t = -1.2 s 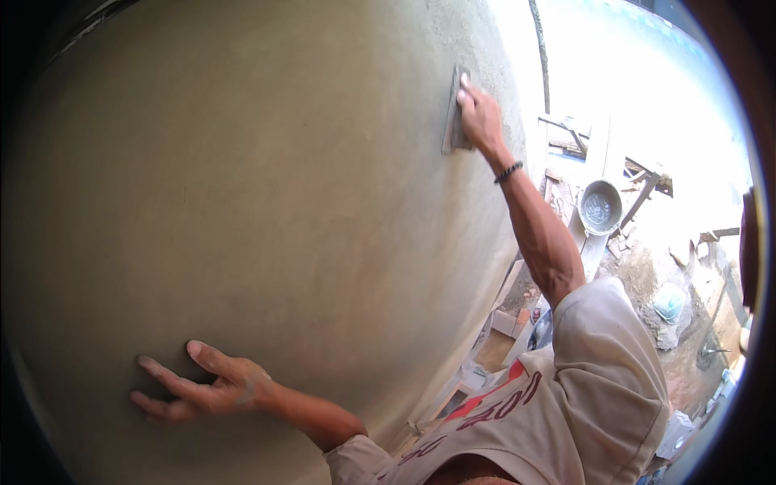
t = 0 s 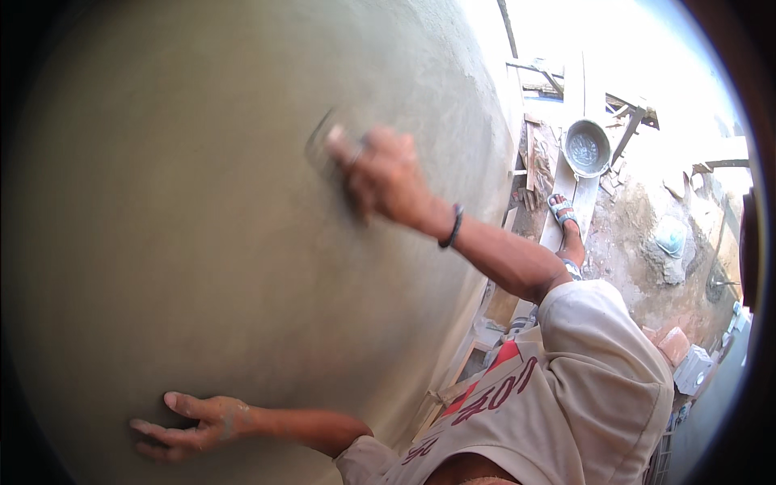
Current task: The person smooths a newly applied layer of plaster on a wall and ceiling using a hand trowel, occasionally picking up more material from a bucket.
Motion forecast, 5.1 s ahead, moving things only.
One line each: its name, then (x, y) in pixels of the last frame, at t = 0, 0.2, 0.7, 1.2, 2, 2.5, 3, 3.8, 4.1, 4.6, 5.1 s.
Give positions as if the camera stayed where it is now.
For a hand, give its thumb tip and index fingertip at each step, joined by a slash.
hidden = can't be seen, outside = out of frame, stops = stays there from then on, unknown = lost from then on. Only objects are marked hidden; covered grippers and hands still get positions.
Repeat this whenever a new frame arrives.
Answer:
small rectangular hand trowel: (333, 153) (437, 171) (429, 174) (441, 155) (287, 223) (315, 278) (285, 274) (293, 394) (341, 374) (310, 394) (313, 397)
left hand: (161, 396)/(129, 417) (150, 383)/(121, 408) (156, 385)/(127, 411) (156, 391)/(131, 422) (163, 379)/(128, 415) (162, 391)/(129, 423) (351, 372)/(299, 381) (311, 379)/(286, 399) (345, 363)/(327, 384) (320, 384)/(302, 405) (322, 383)/(304, 402)
right hand: (356, 165)/(334, 133) (439, 154)/(442, 139) (434, 157)/(438, 141) (442, 140)/(445, 124) (299, 230)/(263, 205) (322, 280)/(289, 277) (286, 274)/(256, 250) (239, 171)/(191, 132) (250, 183)/(194, 156) (262, 167)/(205, 142) (265, 153)/(207, 126)

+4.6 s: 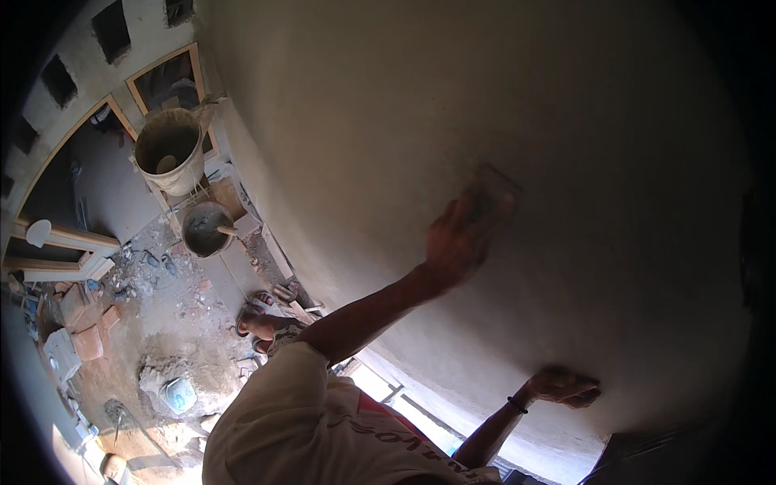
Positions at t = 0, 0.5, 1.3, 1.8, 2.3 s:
small rectangular hand trowel: (491, 200) (463, 158) (386, 129) (391, 71) outside
left hand: (479, 210)/(498, 181) (463, 186)/(477, 152) (383, 128)/(381, 105) (396, 75)/(393, 50) outside

